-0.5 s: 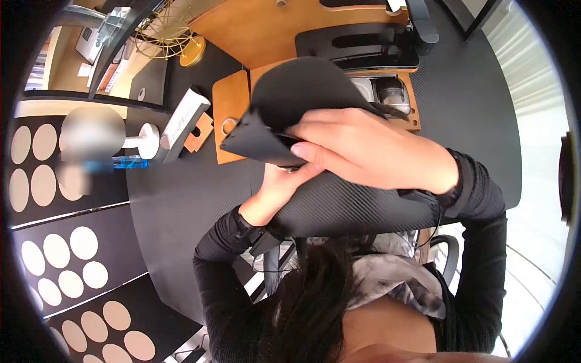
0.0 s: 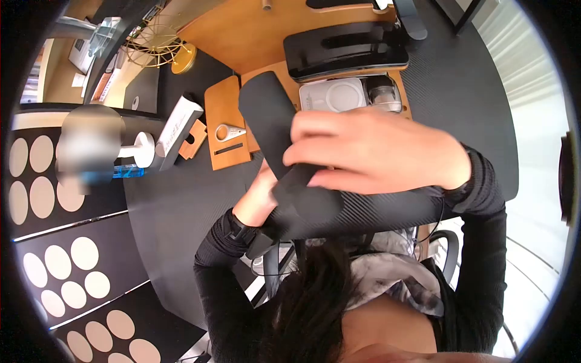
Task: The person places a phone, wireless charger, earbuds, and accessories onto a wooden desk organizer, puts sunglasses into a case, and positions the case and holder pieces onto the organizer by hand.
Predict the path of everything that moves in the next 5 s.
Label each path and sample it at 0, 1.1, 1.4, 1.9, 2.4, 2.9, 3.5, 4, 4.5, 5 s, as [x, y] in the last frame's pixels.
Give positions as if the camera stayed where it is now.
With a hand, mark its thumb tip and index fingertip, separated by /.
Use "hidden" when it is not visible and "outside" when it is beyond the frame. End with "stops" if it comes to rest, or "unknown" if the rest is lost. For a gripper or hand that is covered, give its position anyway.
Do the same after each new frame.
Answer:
black soft sunglasses pouch: [283, 150] [286, 135] [290, 153] [225, 64] [220, 78] [217, 52] [219, 28] [223, 21] stops
gray folding glasses case: [179, 131] [179, 131] [179, 131] [179, 128] [170, 130] [142, 129] [223, 66] [235, 64] [234, 47] [234, 47]
silver ring-shaped metal accessory: [229, 132] [229, 132] [229, 132] [229, 132] [229, 132] [229, 132] [226, 135] [224, 137] [218, 104] [202, 105]
left hand: [295, 161]/[315, 145] [285, 150]/[285, 122] [274, 183]/[288, 129] [170, 136]/[160, 124] [169, 131]/[152, 128] [146, 135]/[139, 127] [251, 101]/[236, 76] [221, 147]/[222, 131] [235, 113]/[233, 97] [212, 110]/[191, 77]
right hand: [322, 184]/[305, 159] [309, 151]/[306, 125] [294, 134]/[307, 121] [246, 65]/[224, 58] [243, 87]/[226, 81] [235, 63]/[219, 56] [235, 98]/[214, 85] [245, 71]/[230, 65] [223, 98]/[223, 87] [234, 105]/[209, 96]

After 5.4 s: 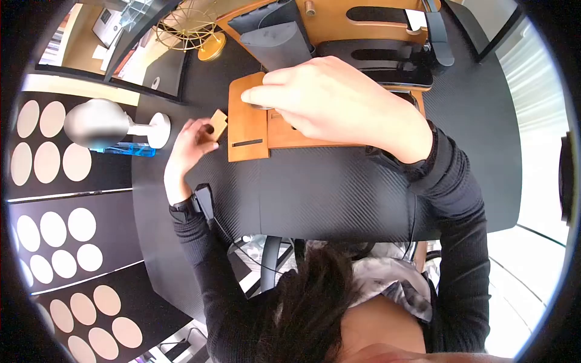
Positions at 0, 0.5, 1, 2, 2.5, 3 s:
silver ring-shaped metal accessory: [260, 105] [261, 103] [261, 112] [265, 91] [278, 103] [286, 110]
small notched wooden holder piece: [216, 125] [241, 138] [247, 137] [282, 121] [272, 125] [285, 122]
slotted wooden stand board: [248, 118] [248, 118] [249, 115] [255, 72] [264, 79] [264, 82]
left hand: [212, 145]/[208, 116] [235, 147]/[236, 137] [229, 138]/[229, 116] [277, 134]/[269, 95] stops
right hand: [285, 103]/[266, 97] [287, 104]/[267, 95] [284, 111]/[270, 102] [284, 102]/[275, 86] [280, 122]/[271, 113] [323, 125]/[326, 115]

